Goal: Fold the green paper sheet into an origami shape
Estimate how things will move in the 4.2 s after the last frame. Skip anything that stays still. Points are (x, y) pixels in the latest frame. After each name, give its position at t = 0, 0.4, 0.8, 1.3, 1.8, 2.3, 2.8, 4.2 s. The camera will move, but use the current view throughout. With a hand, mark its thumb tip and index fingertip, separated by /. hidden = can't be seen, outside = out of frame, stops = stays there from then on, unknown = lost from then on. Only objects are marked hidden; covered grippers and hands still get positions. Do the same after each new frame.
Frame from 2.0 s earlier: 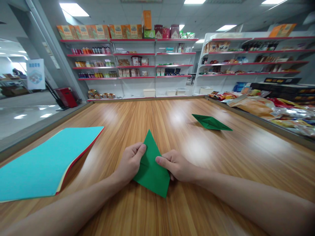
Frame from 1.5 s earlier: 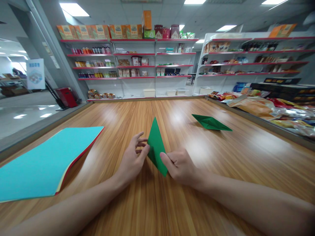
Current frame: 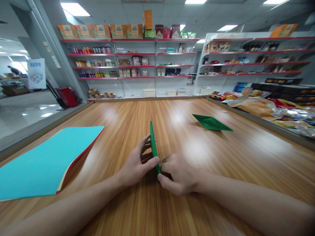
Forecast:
folded green paper sheet: (154, 146) (150, 157) (152, 169) (156, 190) (150, 197) (147, 207) (145, 209) (143, 204)
left hand: (158, 157)/(154, 135) (150, 143)/(150, 147) (155, 151)/(152, 156) (165, 165)/(166, 171) (160, 166)/(155, 182) (162, 172)/(158, 187) (164, 181)/(148, 187) (161, 159)/(155, 173)
right hand: (160, 178)/(170, 183) (161, 172)/(166, 188) (163, 174)/(174, 192) (168, 163)/(176, 179) (164, 167)/(172, 183) (161, 173)/(173, 185) (163, 176)/(172, 185) (159, 159)/(167, 174)

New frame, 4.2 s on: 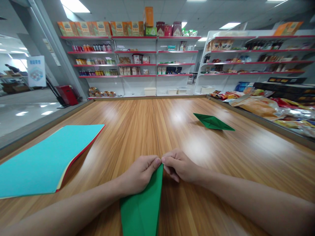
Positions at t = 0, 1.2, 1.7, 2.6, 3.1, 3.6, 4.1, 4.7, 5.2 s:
folded green paper sheet: (144, 206) (142, 206) (142, 207) (147, 205) (148, 205) (148, 204) (148, 202) (147, 199) (146, 197)
left hand: (163, 159)/(157, 174) (164, 157)/(166, 176) (162, 159)/(159, 180) (158, 152)/(152, 169) (157, 150)/(151, 167) (156, 150)/(150, 165) (155, 147)/(149, 162) (154, 146)/(149, 160) (152, 143)/(149, 157)
right hand: (161, 159)/(169, 175) (164, 157)/(166, 173) (159, 167)/(164, 187) (158, 175)/(165, 197) (156, 185)/(166, 207) (157, 189)/(169, 217) (159, 194)/(171, 222) (160, 205)/outside (162, 217)/outside

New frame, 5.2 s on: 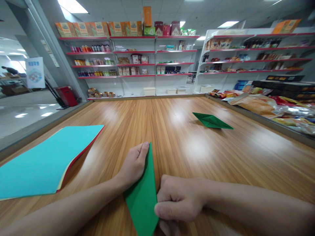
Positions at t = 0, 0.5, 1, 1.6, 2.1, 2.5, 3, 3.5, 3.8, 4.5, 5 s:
folded green paper sheet: (143, 195) (143, 194) (142, 195) (144, 198) (144, 205) (143, 208) (144, 207) (142, 206) (140, 207) (139, 208) (151, 205)
left hand: (149, 143)/(147, 156) (147, 141)/(146, 155) (149, 142)/(144, 156) (151, 146)/(146, 160) (155, 150)/(149, 166) (157, 153)/(151, 170) (160, 157)/(152, 174) (160, 158)/(157, 181) (162, 163)/(158, 184) (161, 163)/(163, 186) (161, 155)/(155, 173)
right hand: (158, 214)/outside (158, 216)/(174, 230) (156, 211)/(162, 223) (155, 197)/(161, 212) (157, 186)/(162, 204) (157, 183)/(161, 201) (158, 176)/(165, 198) (159, 170)/(164, 192) (161, 173)/(166, 190) (165, 164)/(166, 184) (163, 171)/(169, 195)

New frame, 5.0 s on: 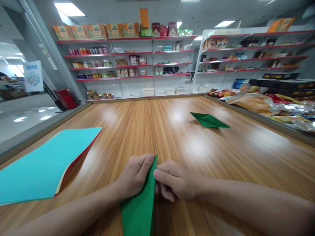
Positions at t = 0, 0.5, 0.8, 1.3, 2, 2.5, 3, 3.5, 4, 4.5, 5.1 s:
folded green paper sheet: (141, 205) (141, 203) (138, 201) (136, 200) (133, 199) (133, 197) (135, 198) (148, 146) (146, 146) (146, 148) (146, 135)
left hand: (153, 156)/(147, 174) (149, 150)/(144, 167) (147, 148)/(141, 164) (145, 147)/(140, 163) (142, 143)/(136, 161) (140, 143)/(135, 160) (140, 143)/(140, 159) (141, 146)/(137, 135) (149, 158)/(145, 138) (147, 157)/(145, 136) (135, 142)/(137, 136)
right hand: (153, 172)/(160, 194) (151, 174)/(157, 193) (147, 182)/(157, 204) (146, 188)/(157, 214) (142, 196)/(159, 218) (143, 210)/(160, 228) (149, 218)/outside (151, 160)/(161, 170) (149, 173)/(145, 173) (151, 170)/(156, 171) (159, 144)/(152, 135)

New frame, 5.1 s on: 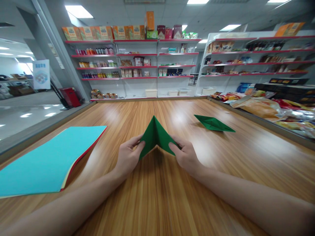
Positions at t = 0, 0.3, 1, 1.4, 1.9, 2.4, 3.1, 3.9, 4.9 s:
folded green paper sheet: (156, 135) (147, 139) (149, 135) (155, 141) (166, 164) (166, 155) (165, 152) (169, 168) (169, 178)
right hand: (169, 144)/(162, 135) (165, 153)/(153, 143) (171, 152)/(158, 145) (165, 147)/(167, 131) (165, 161)/(159, 154) (166, 151)/(162, 145) (165, 149)/(160, 142) (166, 160)/(162, 150) (169, 148)/(162, 143)

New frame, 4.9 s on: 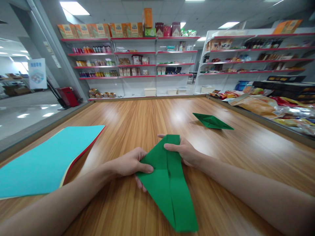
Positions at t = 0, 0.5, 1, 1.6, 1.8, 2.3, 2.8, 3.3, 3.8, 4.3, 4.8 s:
folded green paper sheet: (166, 178) (164, 157) (149, 131) (155, 137) (156, 138) (151, 138) (153, 137) (152, 139) (146, 133) (146, 134) (161, 126)
left hand: (156, 170)/(155, 177) (157, 163)/(159, 158) (148, 141)/(147, 137) (158, 151)/(163, 155) (160, 153)/(163, 156) (155, 150)/(157, 153) (161, 154)/(160, 167) (158, 157)/(158, 170) (158, 151)/(153, 174) (151, 146)/(149, 157) (118, 125)/(132, 140)
right hand: (166, 147)/(159, 142) (168, 163)/(158, 152) (187, 131)/(164, 139) (160, 148)/(164, 155) (160, 148)/(166, 157) (170, 135)/(173, 143) (161, 147)/(164, 158) (173, 131)/(173, 146) (152, 165)/(155, 172) (157, 160)/(168, 172) (165, 149)/(173, 162)

